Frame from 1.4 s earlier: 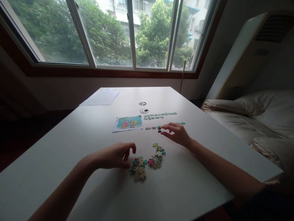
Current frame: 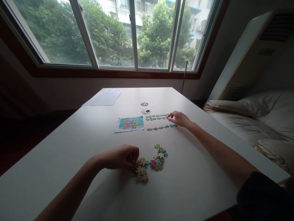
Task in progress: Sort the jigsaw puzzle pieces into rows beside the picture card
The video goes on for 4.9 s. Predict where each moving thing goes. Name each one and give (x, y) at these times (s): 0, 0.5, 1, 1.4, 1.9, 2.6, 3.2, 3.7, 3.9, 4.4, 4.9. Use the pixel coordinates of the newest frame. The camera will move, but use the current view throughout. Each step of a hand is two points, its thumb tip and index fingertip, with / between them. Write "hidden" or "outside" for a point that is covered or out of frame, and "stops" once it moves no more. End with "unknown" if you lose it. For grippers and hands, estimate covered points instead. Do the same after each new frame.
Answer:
teal and pink jigsaw piece: (136, 163) (147, 149) (151, 145) (153, 143) (155, 137) (149, 133) stops
yellow-green jigsaw piece: (157, 146) (157, 146) (157, 146) (157, 146) (157, 146) (157, 146) (157, 146) (156, 148) (154, 150) (151, 145) (150, 144)
left hand: (134, 168)/(134, 164) (147, 148)/(144, 148) (150, 145)/(146, 147) (149, 147)/(148, 148) (136, 161)/(135, 161) (135, 164)/(134, 163) (136, 162)/(135, 164) (146, 153)/(148, 154) (148, 152)/(149, 153) (149, 146)/(148, 149) (148, 144)/(148, 148)
right hand: (169, 120)/(169, 118) (158, 146)/(158, 145) (155, 148)/(154, 147) (159, 143)/(156, 142) (160, 139)/(158, 138) (153, 133)/(153, 133) (159, 143)/(155, 141) (159, 149)/(155, 147) (157, 150)/(154, 149) (156, 141)/(154, 139) (155, 144)/(153, 143)

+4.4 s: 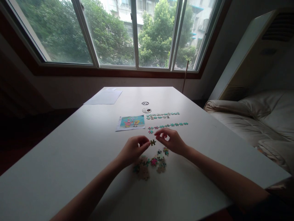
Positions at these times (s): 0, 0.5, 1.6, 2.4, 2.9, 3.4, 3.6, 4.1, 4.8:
yellow-green jigsaw piece: (153, 142) (152, 141) (157, 131) stops
green edge jigsaw piece: (166, 151) (166, 151) (166, 151) (167, 149) (160, 147) (155, 142) (154, 143) (154, 147) (162, 126)
left hand: (150, 143)/(150, 147) (150, 142)/(149, 146) (145, 144)/(144, 147) (145, 145)/(144, 147) (148, 147)/(148, 149) (153, 145)/(151, 147) (152, 144)/(152, 146) (152, 145)/(152, 149) (155, 153)/(158, 149)
right hand: (158, 139)/(155, 137) (157, 142)/(155, 141) (161, 131)/(160, 131) (170, 151)/(165, 145) (162, 149)/(161, 148) (157, 144)/(157, 144) (156, 148)/(157, 147) (157, 146)/(154, 145) (167, 128)/(166, 127)

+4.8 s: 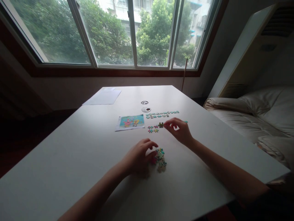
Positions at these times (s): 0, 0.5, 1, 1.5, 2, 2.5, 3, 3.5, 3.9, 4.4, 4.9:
green edge jigsaw piece: (161, 125) (162, 124) (171, 111) (172, 115) stops
green edge jigsaw piece: hidden hidden hidden (155, 149) (150, 143) (150, 139) (151, 141) (161, 126) (162, 125) (162, 123) (176, 116)
dark green edge jigsaw piece: hidden hidden hidden hidden hidden hidden hidden (155, 150) (152, 149) (149, 148) (143, 145)
left hand: (155, 152)/(158, 148) (158, 157)/(164, 153) (158, 158)/(161, 154) (153, 150)/(155, 148) (148, 145)/(152, 142) (150, 139)/(149, 139) (150, 138)/(150, 139) (150, 149)/(155, 150) (149, 148)/(153, 147) (148, 150)/(150, 149) (141, 147)/(145, 145)
right hand: (166, 127)/(165, 126) (167, 125)/(165, 125) (174, 113)/(173, 113) (173, 115)/(174, 115) (172, 115)/(172, 115) (155, 141)/(154, 139) (156, 140)/(154, 140) (166, 128)/(165, 127) (167, 127)/(165, 127) (168, 123)/(166, 122) (177, 115)/(177, 115)

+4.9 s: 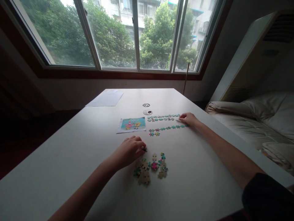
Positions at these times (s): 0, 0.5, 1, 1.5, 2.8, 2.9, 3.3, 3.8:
dark green edge jigsaw piece: (145, 149) (145, 149) (146, 149) (145, 149) (156, 146) (156, 146) (166, 129) (166, 128)
teal jigsaw piece: (154, 157) (154, 157) (154, 157) (154, 157) (154, 157) (154, 157) (156, 157) (150, 153)
left hand: (143, 151)/(147, 149) (143, 151)/(146, 150) (143, 151)/(146, 149) (143, 151)/(145, 149) (155, 147)/(154, 145) (154, 146)/(153, 143) (152, 154)/(158, 157) (150, 153)/(151, 153)
right hand: (179, 119)/(179, 119) (178, 118)/(177, 118) (174, 118)/(174, 118) (177, 118)/(177, 118) (160, 147)/(158, 147) (161, 145)/(158, 145) (171, 131)/(169, 130) (171, 131)/(169, 130)

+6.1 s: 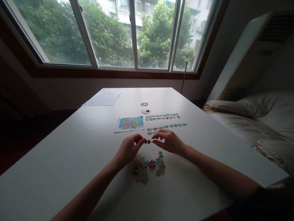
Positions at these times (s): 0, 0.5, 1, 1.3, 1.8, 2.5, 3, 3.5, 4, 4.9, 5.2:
teal jigsaw piece: (148, 142) (150, 141) (160, 129) (161, 126) (162, 131) stops
bright pink jigsaw piece: (153, 164) (153, 164) (153, 164) (153, 164) (153, 164) (153, 164) (153, 164) (153, 164) (154, 164) (151, 140) (157, 130)
left hand: (145, 140)/(145, 144) (147, 139)/(146, 144) (151, 157)/(149, 155) (152, 169)/(152, 161) (154, 166)/(154, 162) (155, 166)/(156, 163) (155, 165)/(155, 163) (155, 164)/(154, 165) (155, 161)/(154, 162) (149, 140)/(149, 143) (151, 146)/(152, 144)
right hand: (155, 141)/(154, 140) (153, 143)/(153, 142) (164, 131)/(162, 131) (167, 128)/(165, 128) (165, 131)/(165, 131) (165, 131)/(163, 131) (165, 130)/(164, 130) (161, 136)/(160, 136) (160, 137)/(159, 137) (156, 141)/(154, 140) (164, 132)/(162, 132)

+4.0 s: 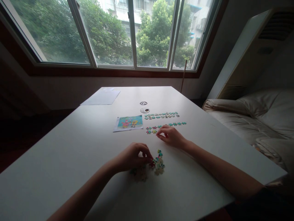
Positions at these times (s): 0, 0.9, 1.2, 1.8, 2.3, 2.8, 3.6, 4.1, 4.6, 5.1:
bright pink jigsaw piece: (152, 163) (149, 139) (156, 129) (159, 127) (167, 129) (167, 130) (167, 129) (167, 129) (167, 129) hidden
teal and yellow jigsaw piece: hidden (152, 165) (152, 165) hidden hidden (151, 163) (146, 141) (150, 141) (149, 139) (156, 130)
left hand: (153, 160)/(152, 162) (147, 139)/(147, 142) (149, 145)/(150, 143) (150, 172)/(154, 164) (151, 169)/(154, 165) (151, 168)/(153, 165) (146, 140)/(146, 139) (147, 138)/(148, 141) (149, 140)/(148, 144) (135, 163)/(140, 155)
right hand: (159, 136)/(157, 136) (154, 140)/(152, 140) (162, 131)/(160, 131) (164, 129)/(163, 128) (169, 129)/(169, 129) (170, 129)/(169, 129) (154, 142)/(152, 140) (154, 142)/(153, 142) (154, 141)/(153, 139) (161, 131)/(160, 131)

